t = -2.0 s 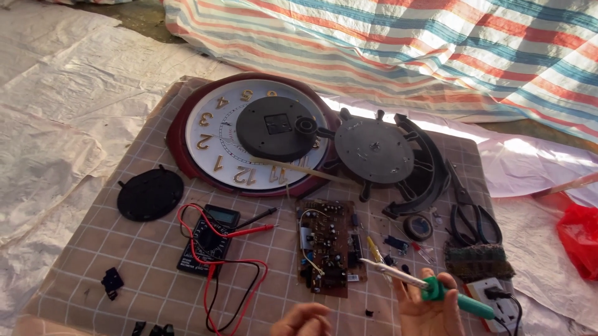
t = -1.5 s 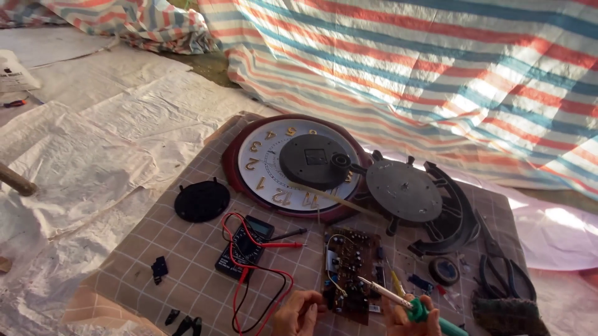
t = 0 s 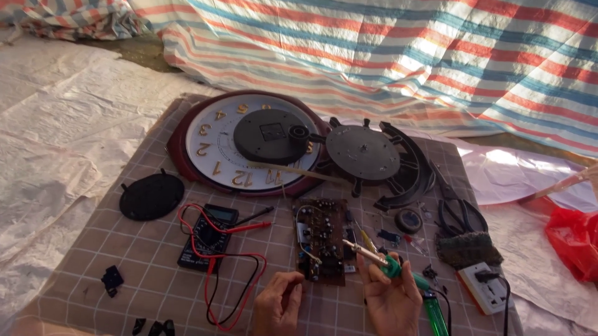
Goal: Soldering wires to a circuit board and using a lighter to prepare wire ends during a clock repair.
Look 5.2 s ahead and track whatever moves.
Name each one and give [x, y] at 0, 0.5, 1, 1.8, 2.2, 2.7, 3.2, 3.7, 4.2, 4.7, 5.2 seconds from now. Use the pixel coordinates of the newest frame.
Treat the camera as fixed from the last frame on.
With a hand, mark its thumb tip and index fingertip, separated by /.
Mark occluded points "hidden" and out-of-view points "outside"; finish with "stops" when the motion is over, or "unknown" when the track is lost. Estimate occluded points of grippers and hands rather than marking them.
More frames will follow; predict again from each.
green-handled soldering iron: [392, 267] [385, 268] [379, 274] [369, 312] [406, 315] [413, 318] [414, 242] [400, 239] [390, 241] [384, 246] [402, 239]
long dark brown circuit board: [324, 246] [324, 246] [324, 246] [323, 271] [324, 266] stops
thin whitish wire: [298, 235] [298, 235] [298, 235] [298, 235] [298, 235] [312, 213] [314, 209] [314, 208] [311, 208] [311, 205] [315, 212]
left hand: [298, 285]/[304, 280] [296, 286]/[302, 278] [308, 285]/[305, 263] [303, 301]/[307, 305] [287, 256]/[289, 235] [305, 231]/[304, 227] [313, 228]/[313, 226] [312, 231]/[313, 228] [312, 231]/[312, 229] [313, 228]/[312, 229] [316, 231]/[315, 225]
right hand: [409, 263]/[396, 258] [400, 262]/[387, 256] [396, 265]/[381, 259] [390, 306]/[379, 299] [415, 318]/[410, 308] [433, 313]/[419, 308] [428, 234]/[417, 235] [407, 236]/[406, 230] [395, 235]/[396, 233] [391, 240]/[394, 238] [415, 237]/[415, 236]

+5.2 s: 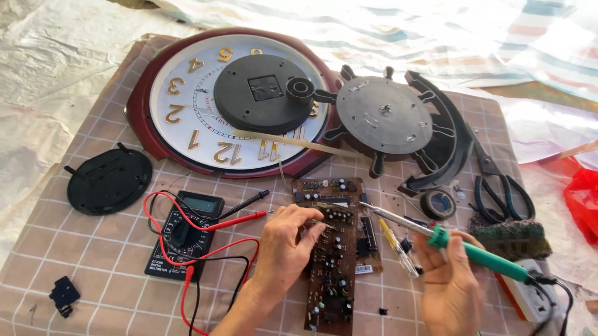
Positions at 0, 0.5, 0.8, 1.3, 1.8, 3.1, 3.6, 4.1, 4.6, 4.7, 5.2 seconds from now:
green-handled soldering iron: [439, 237] [421, 233] [420, 237] stops
long dark brown circuit board: [333, 268] [333, 268] [333, 268] [329, 271] [344, 281] [326, 276] stops
thin whitish wire: [327, 226] [328, 224] [326, 223] [325, 225] [330, 247] [347, 320] [344, 319] [348, 317] [348, 309] [345, 310] [355, 314]
left hand: [324, 229]/[322, 220] [325, 227]/[319, 230] [325, 229]/[322, 228] [322, 230]/[322, 231] [329, 253]/[330, 257] [346, 326]/[342, 325] [340, 332]/outside [346, 333]/[344, 335] [351, 330]/[346, 333] [344, 326]/[342, 328] outside/[359, 326]
right hand: [460, 239]/[459, 237] [455, 239]/[440, 230] [452, 264]/[438, 249] [357, 285]/[359, 261] [359, 290]/[359, 255] [350, 323]/[351, 327] [358, 325]/[356, 328] [349, 332]/[351, 335] [347, 327]/[347, 334] [342, 328]/[344, 334] [360, 323]/[359, 327]

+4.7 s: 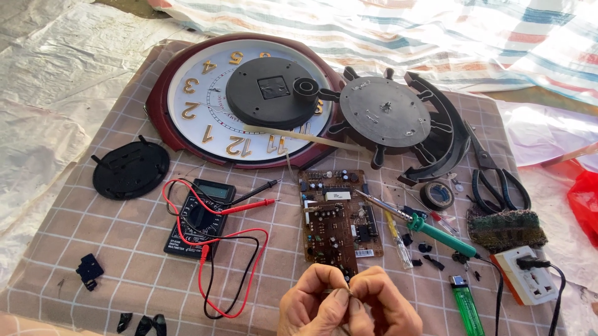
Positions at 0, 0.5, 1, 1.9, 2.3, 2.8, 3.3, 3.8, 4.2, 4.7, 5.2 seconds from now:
thin whitish wire: [349, 292] [358, 296] [357, 303] [346, 311] [355, 311] [361, 310] [364, 305] [363, 302] [364, 307] [360, 301] [362, 298]
left hand: [347, 291]/[346, 294] [353, 297]/[361, 288] [349, 300]/[352, 301] [359, 313]/[349, 325] [347, 308]/[354, 314] [352, 304]/[355, 306] [363, 310]/[360, 306] [364, 303]/[361, 296] [365, 298]/[365, 308] [363, 291]/[361, 294] [355, 283]/[355, 302]
right hand: [346, 295]/[348, 300] [362, 294]/[361, 298] [357, 305]/[355, 304] [343, 331]/[346, 328] [355, 314]/[356, 319] [369, 310]/[370, 314] [363, 308]/[366, 307] [368, 303]/[373, 307] [358, 321]/[362, 308] [360, 304]/[359, 308] [356, 319]/[358, 305]

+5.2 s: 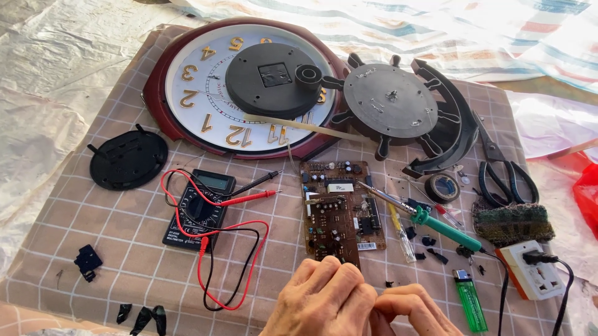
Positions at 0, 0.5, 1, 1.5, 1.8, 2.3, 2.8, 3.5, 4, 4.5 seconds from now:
thin whitish wire: [367, 296] [368, 293] [366, 294] [370, 310] [373, 320] [368, 322] [360, 330] [357, 316] [344, 309] [346, 313]
left hand: [362, 282]/[361, 301] [360, 294]/[362, 296] [363, 298]/[361, 303] [364, 314]/[359, 314] [369, 321]/[363, 318] [363, 323]/[358, 321] [354, 329]/[349, 326] [349, 320]/[345, 319] [336, 310]/[338, 310] [347, 318]/[338, 322]
right hand: [361, 316]/[363, 302] [364, 300]/[366, 302] [369, 296]/[369, 297] [383, 305]/[386, 294] [373, 305]/[377, 305] [409, 311]/[395, 319] [371, 304]/[364, 305] [386, 292]/[382, 295] [344, 321]/[348, 308] [366, 303]/[356, 315]

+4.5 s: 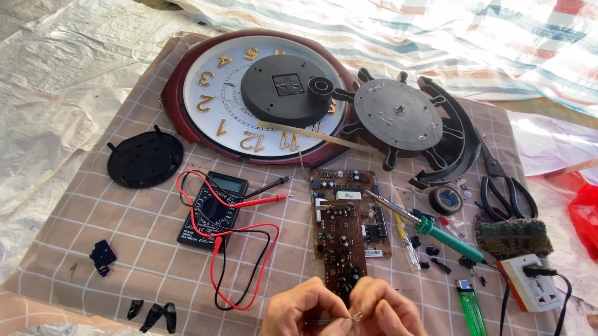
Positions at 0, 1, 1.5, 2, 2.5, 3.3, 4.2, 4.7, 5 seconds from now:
thin whitish wire: [355, 316] [361, 315] [301, 278] [351, 298] [364, 311] [364, 322] [356, 304] stops
green lighter: [472, 309] [472, 309] [480, 307] [465, 301] [423, 310] [404, 325] [413, 307] [409, 304] [404, 323]
left hand: [356, 321]/[348, 325] [361, 317]/[352, 319] [306, 281]/[312, 288] [347, 296]/[342, 298] [360, 312]/[353, 309] [359, 322]/[353, 321] [352, 307]/[348, 310] [349, 305]/[348, 308] [353, 309]/[348, 309]
right hand: [375, 306]/[366, 319] [382, 303]/[366, 316] [465, 304]/[469, 300] [458, 309]/[463, 285] [390, 293]/[389, 301] [361, 319]/[357, 305] [374, 312]/[384, 288] [367, 306]/[381, 292] [369, 321]/[385, 295]

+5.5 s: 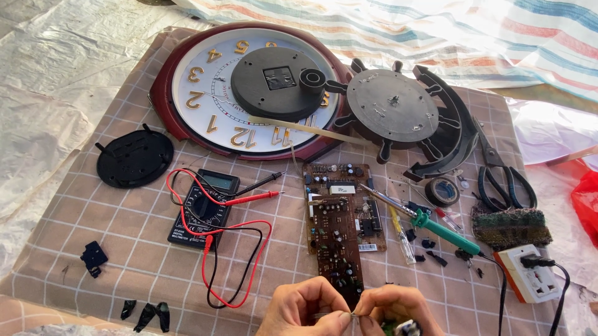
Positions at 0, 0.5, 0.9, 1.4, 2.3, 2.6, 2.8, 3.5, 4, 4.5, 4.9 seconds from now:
green lighter: [402, 329] [374, 311] [368, 315] [363, 319] [363, 322] [361, 323] [361, 324] [415, 329] [414, 328] [385, 329] [435, 309]
right hand: [360, 319]/[371, 296] [382, 306]/[364, 299] [381, 291]/[356, 321] [354, 302]/[348, 329] [367, 300]/[359, 327] [359, 299]/[353, 330] [368, 297]/[361, 322] [373, 317]/[380, 283] [366, 312]/[375, 283] [364, 313]/[373, 279] [405, 283]/[415, 255]

